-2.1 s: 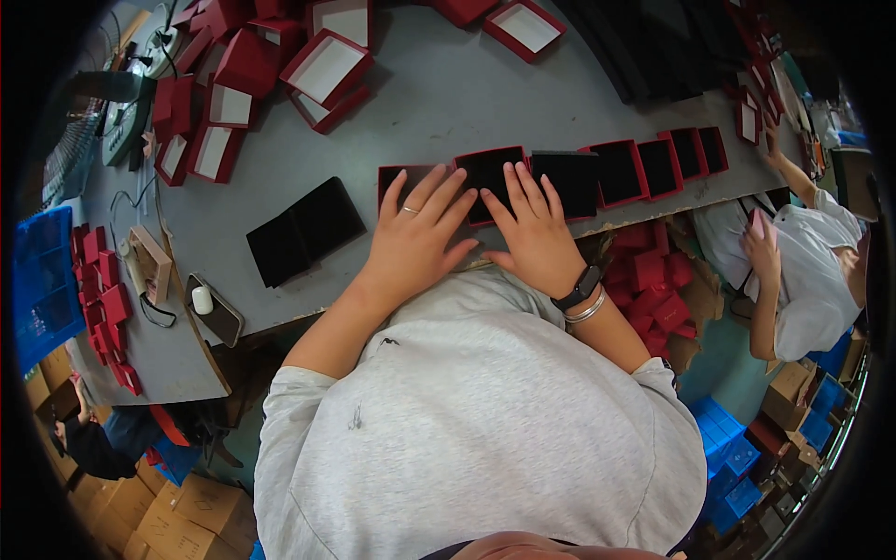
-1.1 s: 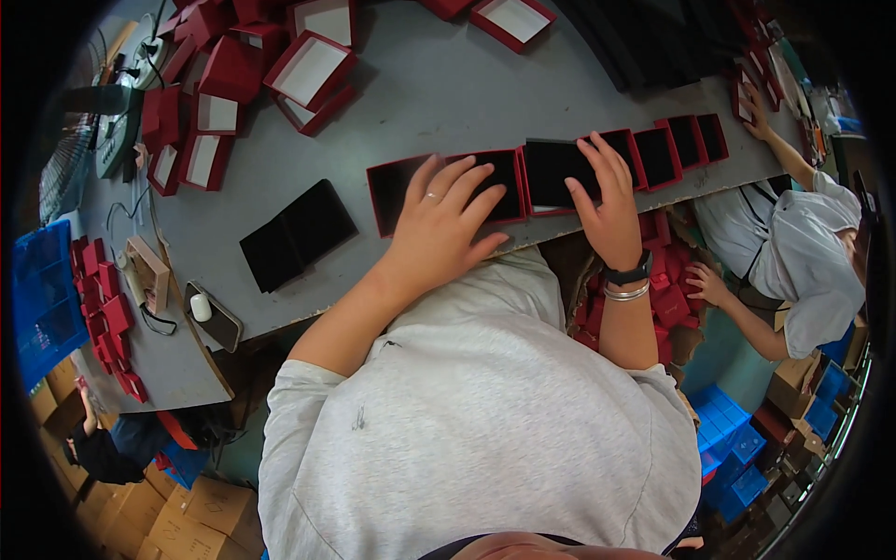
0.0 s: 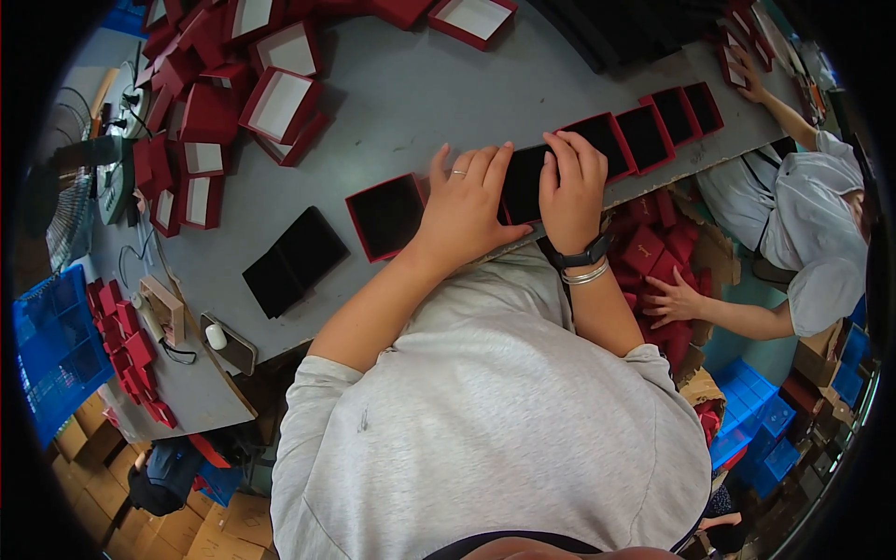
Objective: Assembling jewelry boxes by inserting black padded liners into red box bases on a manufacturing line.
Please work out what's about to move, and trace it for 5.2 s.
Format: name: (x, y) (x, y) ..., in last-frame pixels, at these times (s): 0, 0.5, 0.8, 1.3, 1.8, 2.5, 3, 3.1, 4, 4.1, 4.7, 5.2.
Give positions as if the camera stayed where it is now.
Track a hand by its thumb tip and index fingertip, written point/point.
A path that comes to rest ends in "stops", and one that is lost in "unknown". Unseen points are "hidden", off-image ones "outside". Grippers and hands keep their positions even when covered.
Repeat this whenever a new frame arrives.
red box base: (386, 217) (386, 217) (386, 217) (386, 217) (386, 217) (389, 232) (461, 210) (491, 190) (535, 178) (532, 186) stops
red box base: (453, 196) (453, 196) (453, 196) (453, 196) (447, 198) (462, 202) (534, 185) (561, 169) (597, 152) stops
red box base: (535, 185) (534, 180) (532, 180) (534, 175) (540, 175) (547, 178) (594, 174) (618, 161) (648, 149) stops
black padded liner: (532, 183) (534, 177) (532, 179) (534, 175) (540, 175) (547, 178) (594, 174) (618, 161) (648, 149) stops
red box base: (279, 104) (279, 104) (279, 104) (279, 104) (279, 104) (279, 104) (279, 104) (279, 104) (271, 103) (241, 129) (314, 262) (407, 226)
red box base: (290, 137) (290, 137) (290, 137) (290, 137) (290, 137) (290, 137) (290, 137) (290, 137) (290, 137) (290, 137) (377, 177) (484, 199)
left hand: (521, 232)/(508, 143) (520, 223)/(523, 165) (517, 219)/(525, 173) (515, 224)/(512, 208) (522, 220)/(512, 177) (409, 275)/(358, 208) (450, 266)/(425, 185) (442, 255)/(416, 183) (301, 122)/(294, 118) (285, 150)/(274, 145) (347, 291)/(336, 284) (417, 262)/(427, 249)
right hand: (550, 155)/(548, 137) (530, 222)/(539, 183) (523, 213)/(535, 172) (528, 228)/(527, 206) (549, 221)/(546, 208) (414, 277)/(400, 239) (471, 245)/(471, 210) (499, 224)/(499, 189) (554, 185)/(558, 159) (504, 163)/(501, 133) (415, 202)/(407, 202) (510, 232)/(503, 223)

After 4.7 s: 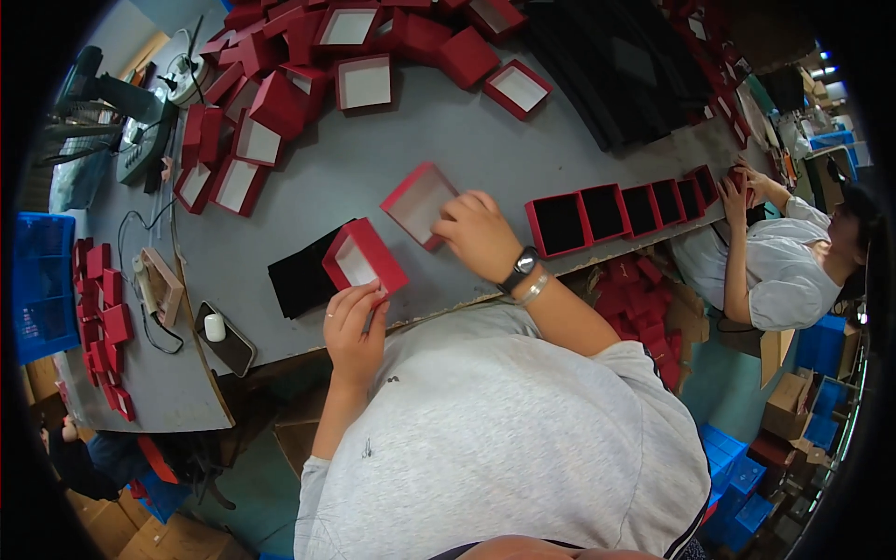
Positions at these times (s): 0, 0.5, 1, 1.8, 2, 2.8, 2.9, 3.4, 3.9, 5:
red box base: (364, 260) (448, 248) (461, 254) (470, 256) stops
red box base: (423, 204) (510, 237) (522, 234) stops
red box base: (518, 90) (518, 90) (515, 89) (383, 285) (404, 273) stops
black padded liner: (328, 258) (328, 258) (328, 258) (312, 269) (315, 267) (363, 249) (426, 237) (528, 244) (527, 237) (524, 233)
black padded liner: (294, 284) (294, 284) (294, 284) (273, 293) (276, 293) (315, 277) (358, 266) (467, 257) stops
black padded liner: hidden hidden hidden hidden hidden (264, 312) (255, 306) (396, 268) stops
left hand: (377, 301)/(369, 291) (441, 288)/(454, 276) (480, 293)/(493, 276) (307, 308)/(275, 266) (309, 305)/(272, 264) (286, 317)/(235, 296) (281, 307)/(231, 292) (447, 299)/(419, 239) (455, 296)/(425, 231) (454, 294)/(410, 232)
right hand: (446, 235)/(439, 234) (523, 272)/(518, 263) (509, 116)/(513, 85) (410, 317)/(407, 317) (430, 306)/(426, 304) (366, 252)/(356, 208) (434, 235)/(428, 188) (543, 237)/(546, 203) (535, 231)/(540, 201) (480, 291)/(474, 230)

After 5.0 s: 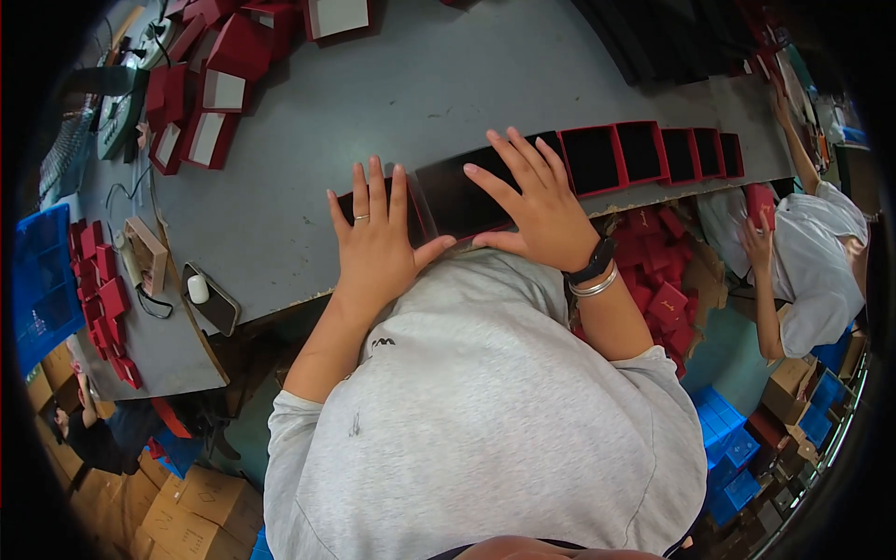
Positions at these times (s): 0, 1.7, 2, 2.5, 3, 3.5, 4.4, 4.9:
red box base: (465, 199) (465, 199) (464, 190) (463, 182) (466, 179) (467, 176) (464, 176) (458, 176)
left hand: (447, 239)/(396, 169) (460, 239)/(468, 194) (457, 240)/(464, 197) (465, 237)/(488, 195) (460, 234)/(463, 228) (461, 233)/(465, 217) (490, 239)/(496, 202) (507, 232)/(508, 216)
right hand: (476, 238)/(468, 167) (492, 233)/(487, 171) (508, 224)/(509, 175) (509, 218)/(508, 179) (515, 234)/(516, 210) (506, 235)/(507, 203) (514, 234)/(520, 196) (545, 231)/(546, 210)

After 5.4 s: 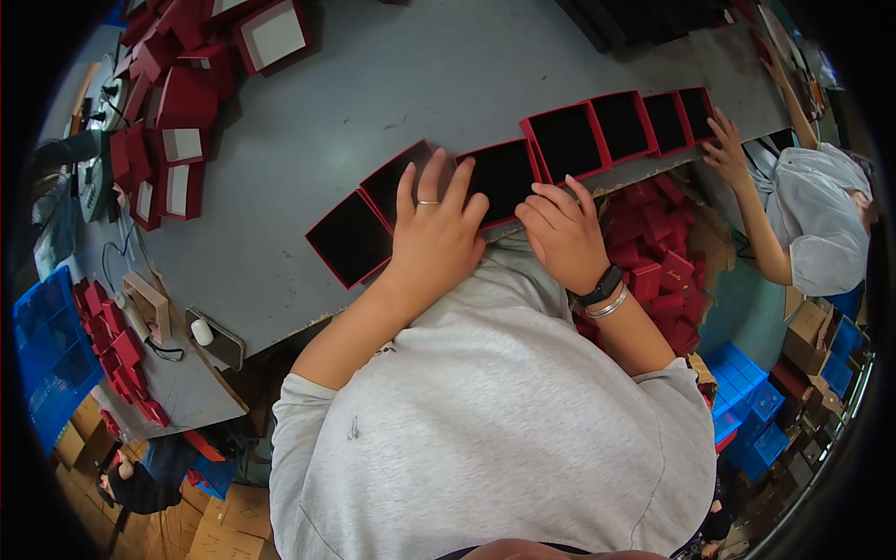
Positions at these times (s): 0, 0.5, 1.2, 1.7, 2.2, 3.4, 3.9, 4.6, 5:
red box base: (564, 141) (564, 141) (564, 141) (564, 141) (564, 141) (564, 141) (568, 139) (682, 91) (702, 75)
red box base: (620, 126) (620, 126) (620, 126) (620, 126) (620, 126) (620, 126) (621, 126) (705, 76) (721, 64)
red box base: (664, 123) (664, 123) (664, 123) (664, 123) (664, 123) (664, 123) (668, 124) (749, 91) hidden
black padded liner: (664, 123) (664, 123) (664, 123) (664, 123) (664, 123) (664, 123) (668, 124) (752, 89) hidden
red box base: (406, 185) (416, 181) (409, 183) (422, 179) (426, 173) (424, 173) (427, 176) (597, 117) (643, 96)
red box base: (497, 181) (500, 182) (507, 180) (507, 180) (507, 180) (507, 180) (505, 169) (649, 111) (677, 88)
red box base: (350, 238) (350, 238) (359, 221) (353, 241) (353, 235) (353, 226) (350, 214) (540, 135) (599, 107)
black padded liner: (497, 181) (499, 182) (507, 180) (507, 180) (507, 180) (507, 180) (505, 169) (649, 111) (677, 88)
black padded liner: (406, 185) (415, 182) (408, 184) (423, 178) (430, 171) (426, 172) (427, 176) (596, 117) (643, 96)
black padded liner: (350, 238) (350, 238) (359, 221) (353, 241) (353, 235) (353, 226) (350, 214) (540, 135) (599, 107)
left hand: (474, 229)/(473, 210) (461, 242)/(453, 185) (404, 230)/(374, 181) (361, 275)/(340, 245) (399, 264)/(376, 215) (377, 261)/(364, 263) (409, 229)/(408, 218) (579, 180)/(589, 159) (601, 169)/(624, 132)
right hand: (529, 223)/(520, 211) (537, 220)/(525, 197) (436, 244)/(419, 216) (424, 253)/(390, 192) (425, 240)/(393, 183) (413, 256)/(395, 242) (505, 218)/(500, 187) (600, 175)/(616, 146) (601, 152)/(633, 114)

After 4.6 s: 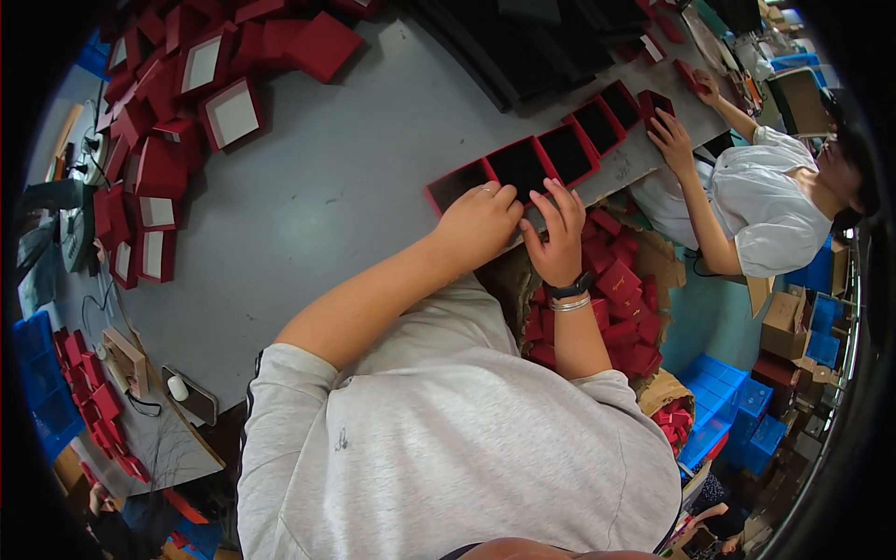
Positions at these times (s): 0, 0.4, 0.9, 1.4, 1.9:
red box base: (596, 126) (616, 106) (642, 99) stops
red box base: (619, 106) (635, 90) (656, 85) stops
red box base: (518, 168) (559, 139) (595, 131) stops
red box base: (566, 153) (592, 125) (623, 117) stops
red box base: (461, 195) (510, 161) (549, 146) stops
black padded liner: (566, 153) (592, 125) (623, 117) stops
black padded liner: (518, 168) (559, 139) (595, 131) stops
black padded liner: (461, 195) (510, 161) (553, 145) stops
red box base: (232, 115) (232, 115) (232, 115) (302, 297) (362, 243)
red box base: (325, 48) (325, 48) (325, 48) (318, 38) (458, 204)
left hand: (504, 229)/(510, 209) (519, 217)/(535, 179) (239, 164)/(229, 145) (310, 337)/(306, 329) (366, 290)/(366, 277)
right hand: (521, 222)/(532, 192) (522, 200)/(547, 160) (527, 163)/(549, 138) (301, 80)/(311, 30) (479, 191)/(481, 176)

